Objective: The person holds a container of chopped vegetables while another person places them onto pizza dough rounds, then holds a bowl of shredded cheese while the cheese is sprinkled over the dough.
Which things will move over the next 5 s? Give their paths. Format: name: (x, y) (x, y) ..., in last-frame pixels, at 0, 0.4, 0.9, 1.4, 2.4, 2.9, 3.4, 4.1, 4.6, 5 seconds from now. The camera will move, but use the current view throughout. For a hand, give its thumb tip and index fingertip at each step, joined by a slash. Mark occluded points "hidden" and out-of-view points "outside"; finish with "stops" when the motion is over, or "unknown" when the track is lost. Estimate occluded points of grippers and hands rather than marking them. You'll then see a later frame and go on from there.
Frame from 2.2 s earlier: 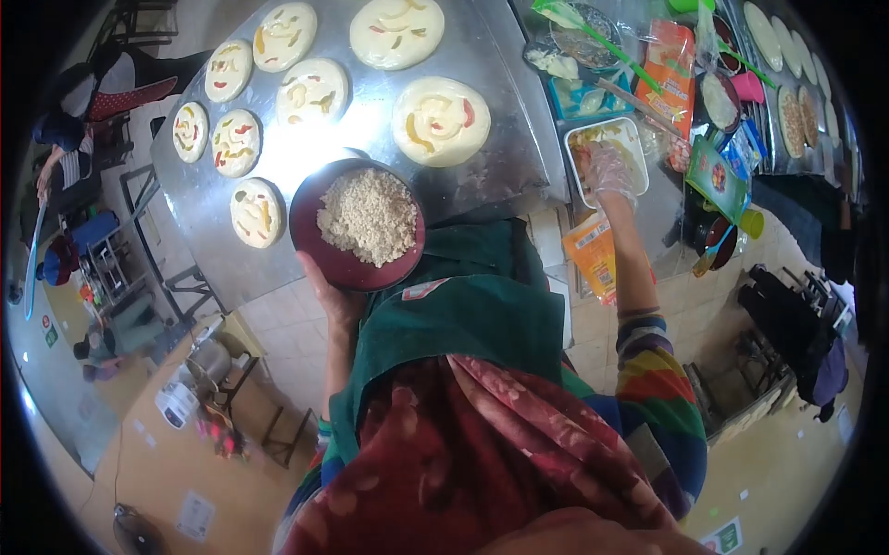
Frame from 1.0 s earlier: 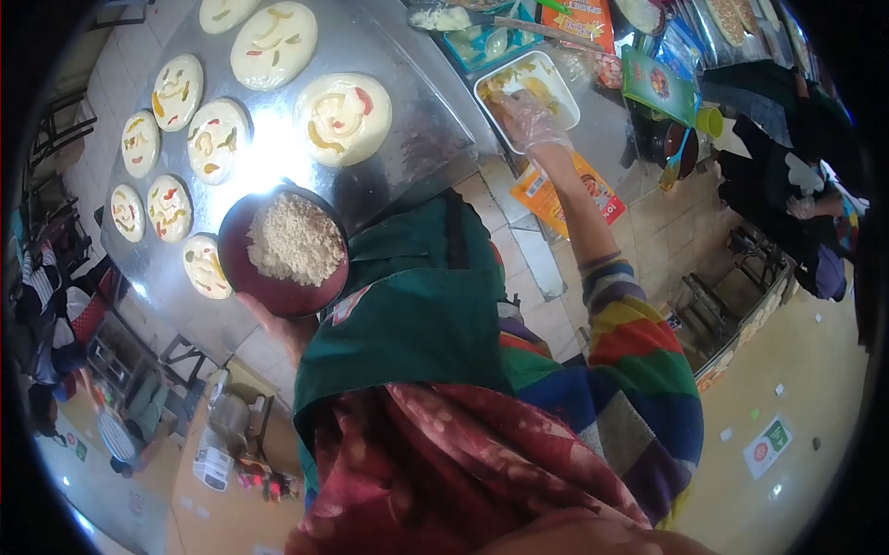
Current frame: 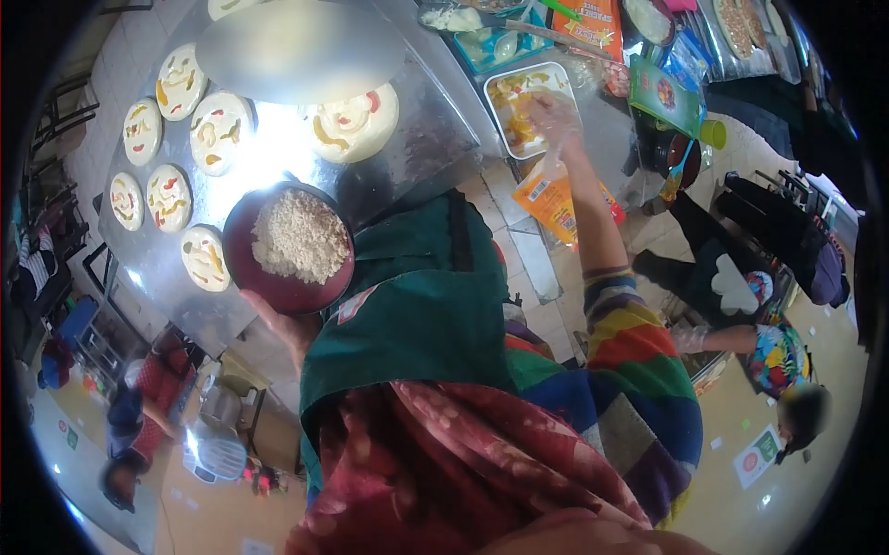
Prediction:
maroon bowl of shredded cheese: (288, 247) (289, 245) (285, 244) (283, 257) (287, 266) (289, 270) (273, 223) (305, 175) (282, 217) (268, 263)
yellow-orange vegetable strip: hidden hidden hidden outside (244, 54) stops
right hand: (521, 106)/(522, 99) (547, 113)/(536, 101) (550, 114)/(544, 102) outside/(331, 3) (262, 64)/(259, 58) (267, 65)/(258, 62) (222, 176)/(226, 172) (288, 187)/(285, 171) (301, 104)/(308, 97) (337, 97)/(332, 91)

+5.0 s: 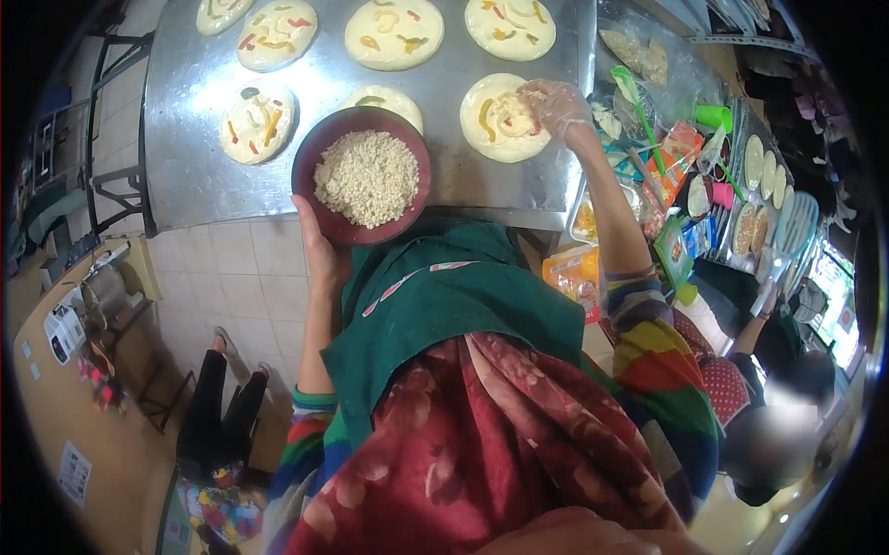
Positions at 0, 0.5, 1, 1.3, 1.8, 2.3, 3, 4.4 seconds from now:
maroon bowl of shredded cheese: (361, 175) (351, 187) (326, 191) (309, 194) (293, 200) (292, 199) hidden (303, 200)
right hand: (527, 105)/(522, 96) (518, 88)/(514, 79) (501, 94)/(498, 85) (543, 114)/(535, 109) (559, 121)/(557, 113) (536, 90)/(530, 80) (508, 93)/(512, 85) (500, 119)/(499, 108)

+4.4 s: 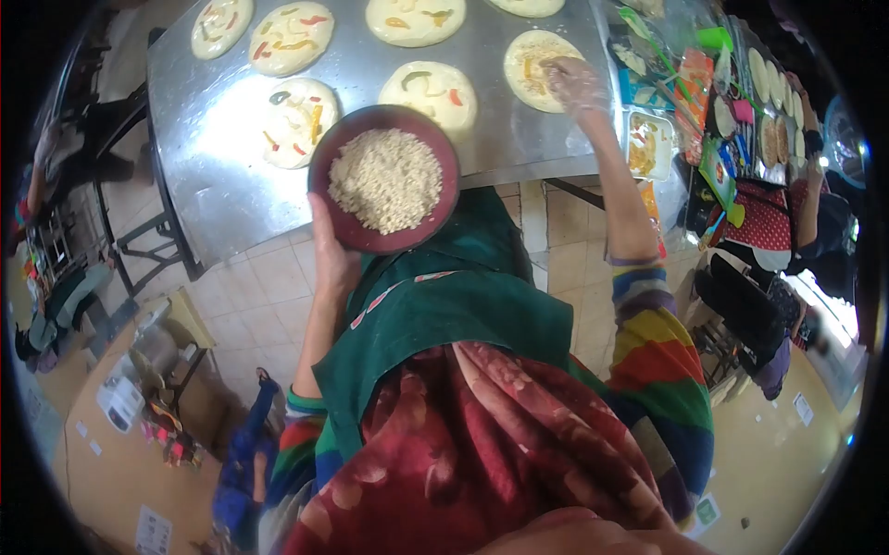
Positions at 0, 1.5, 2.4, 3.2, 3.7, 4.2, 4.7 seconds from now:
maroon bowl of shredded cheese: (383, 179) (426, 141) hidden (411, 131) (402, 133) (413, 128) (468, 115)
left hand: (307, 194)/(341, 170) (351, 142)/(378, 130) unknown
right hand: (548, 72)/(542, 63) (562, 97)/(558, 89) (570, 71)/(567, 68) (562, 32)/(562, 29) (540, 57)/(524, 44) (525, 69)/(514, 60) (473, 111)/(463, 104)

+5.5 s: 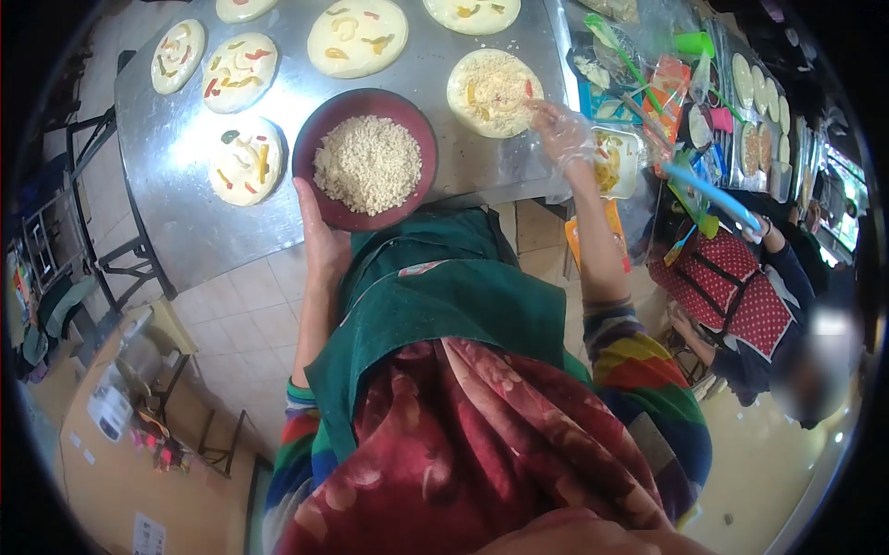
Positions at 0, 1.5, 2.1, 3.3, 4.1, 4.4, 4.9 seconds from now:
maroon bowl of shredded cheese: (364, 158) (314, 192) (394, 102) (320, 107) (328, 102) (377, 63) (384, 55)
left hand: (293, 179)/(320, 157) (241, 211)/(276, 180) (319, 95)/(345, 90) (244, 127)/(281, 114) (255, 120)/(288, 105) (301, 74)/(326, 66) (306, 61)/(337, 57)
right hand: (534, 113)/(527, 107) (490, 112)/(489, 101) (389, 117)/(389, 96) outside outside (362, 73)/(354, 62) outside

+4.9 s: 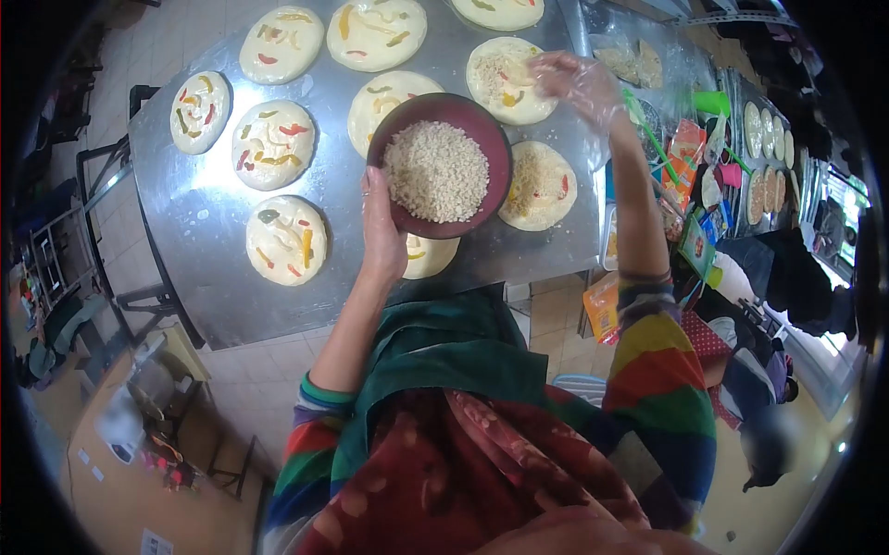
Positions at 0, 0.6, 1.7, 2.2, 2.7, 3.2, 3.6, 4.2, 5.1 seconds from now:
maroon bowl of shredded cheese: (439, 165) (397, 193) (413, 192) (449, 174) (428, 177) (416, 184) (413, 187) (407, 185) (406, 179)
left hand: (362, 173)/(387, 155) (323, 209)/(348, 185) (339, 204)/(365, 182) (377, 180)/(395, 160) (361, 188)/(379, 169) (346, 196)/(368, 176) (342, 199)/(364, 180) (334, 199)/(358, 185) (332, 193)/(359, 180)
right hand: (536, 77)/(526, 68) (553, 65)/(550, 57) (527, 108)/(525, 96) (445, 194)/(440, 177) (510, 102)/(506, 93) (540, 110)/(536, 100) (541, 93)/(539, 88) (526, 40)/(527, 40) (551, 52)/(547, 47)

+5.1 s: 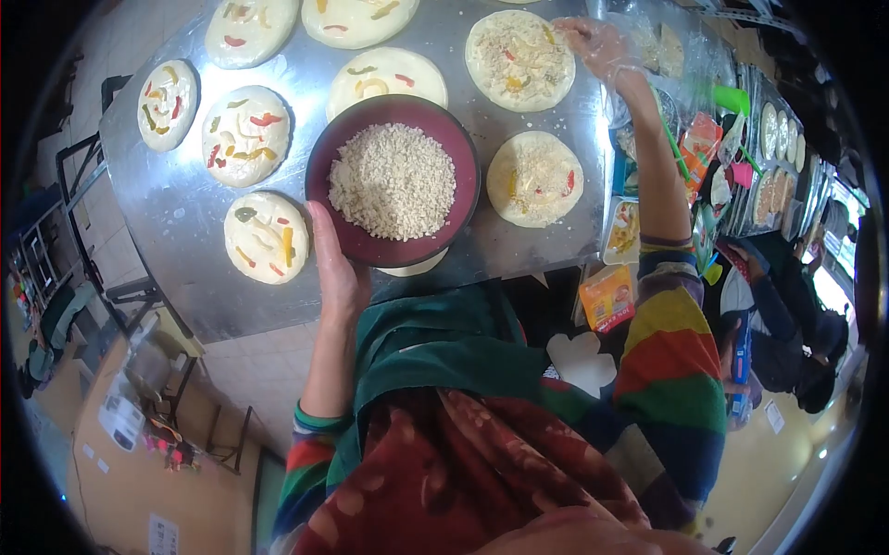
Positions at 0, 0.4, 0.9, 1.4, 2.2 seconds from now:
maroon bowl of shredded cheese: (392, 180) (396, 174) hidden hidden (489, 68)
right hand: (567, 30)/(562, 24) (568, 85)/(558, 70) (567, 86)/(560, 73) (537, 48)/(534, 37) (508, 66)/(492, 52)

